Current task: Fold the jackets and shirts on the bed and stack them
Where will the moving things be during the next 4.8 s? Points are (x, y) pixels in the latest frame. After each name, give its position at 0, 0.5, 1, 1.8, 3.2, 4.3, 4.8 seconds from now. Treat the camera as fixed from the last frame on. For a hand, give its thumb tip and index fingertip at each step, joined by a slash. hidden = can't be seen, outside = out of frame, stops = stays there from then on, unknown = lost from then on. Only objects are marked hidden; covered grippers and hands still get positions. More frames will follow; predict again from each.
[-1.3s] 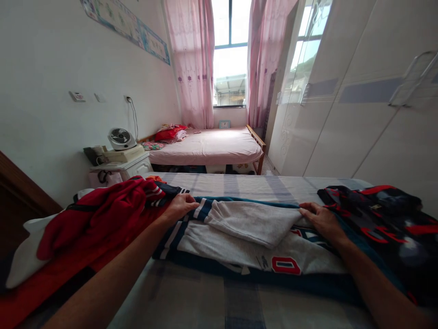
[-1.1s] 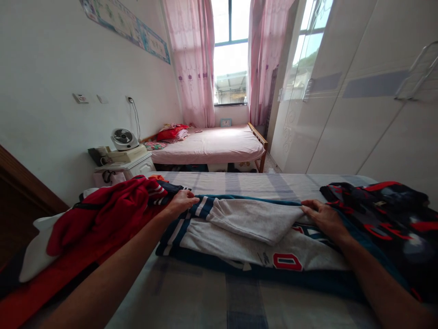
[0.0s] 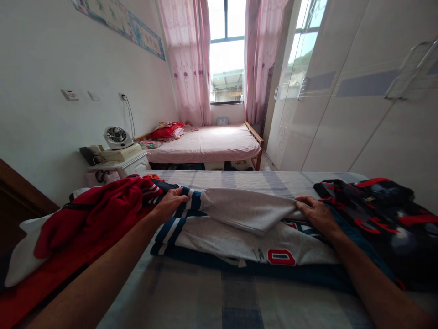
teal and grey varsity jacket: (253, 229) (254, 231) (247, 232) (245, 230) (250, 231) (246, 231) (233, 228)
left hand: (196, 200)/(198, 198) (192, 197)/(187, 200) (187, 199)/(181, 205) (266, 248)/(265, 219) (172, 205)/(170, 214) (185, 211)/(185, 211) (173, 201)/(175, 196)
right hand: (298, 203)/(295, 201) (300, 202)/(294, 201) (296, 194)/(292, 198) (308, 200)/(308, 208) (388, 244)/(381, 233) (247, 217)/(248, 199) (226, 234)/(228, 217)

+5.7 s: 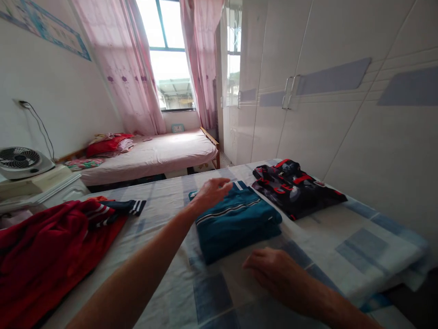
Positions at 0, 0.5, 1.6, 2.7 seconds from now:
teal and grey varsity jacket: (236, 219) (232, 219) (212, 215) (204, 235)
left hand: (232, 184)/(232, 184) (201, 210)/(202, 216) (224, 250)/(237, 229) (177, 262)/(172, 270)
right hand: (252, 267)/(246, 273) (264, 208)/(261, 198) (238, 198)/(233, 197) (182, 203)/(186, 200)

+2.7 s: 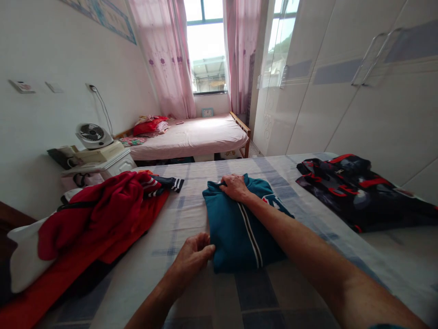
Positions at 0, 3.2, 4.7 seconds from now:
teal and grey varsity jacket: (243, 224) (364, 187) (381, 190)
left hand: (219, 246)/(214, 251) (211, 225)/(215, 224) (129, 209)/(132, 191)
right hand: (219, 188)/(221, 185) (423, 201)/(431, 199) (279, 212)/(276, 203)

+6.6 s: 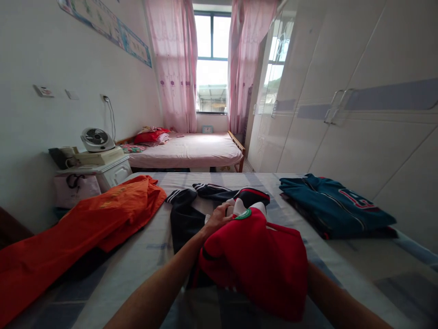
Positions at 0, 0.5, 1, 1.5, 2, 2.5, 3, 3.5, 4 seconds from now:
red, white and black track jacket: (246, 247) (216, 210) (223, 234) (214, 219) (212, 202) (217, 186) (230, 229) stops
left hand: (238, 213)/(237, 210) (137, 183)/(136, 179) (173, 223)/(170, 210) (152, 179)/(151, 174) (185, 207)/(181, 196) (180, 181)/(184, 179) unknown

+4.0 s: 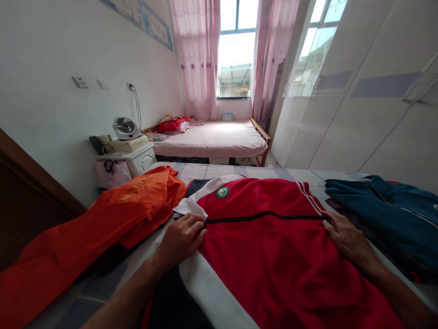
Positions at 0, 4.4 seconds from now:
red, white and black track jacket: (260, 242) (261, 194)
left hand: (202, 229)/(204, 227) (199, 137)/(194, 136)
right hand: (324, 222)/(319, 215) (355, 152)/(350, 150)

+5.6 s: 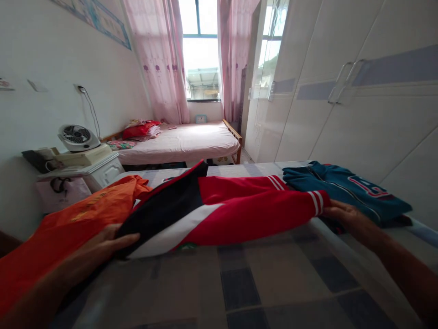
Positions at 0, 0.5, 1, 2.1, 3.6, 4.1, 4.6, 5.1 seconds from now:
red, white and black track jacket: (222, 212) (225, 222) (233, 250) (221, 221) (213, 220) (216, 222) (218, 215) (217, 216)
right hand: (321, 208)/(312, 201) (341, 242)/(325, 224) (354, 269)/(338, 245) (305, 207)/(303, 200) (228, 140)/(229, 136) (227, 123)/(230, 120) (272, 190)/(266, 183) (296, 218)/(291, 203)

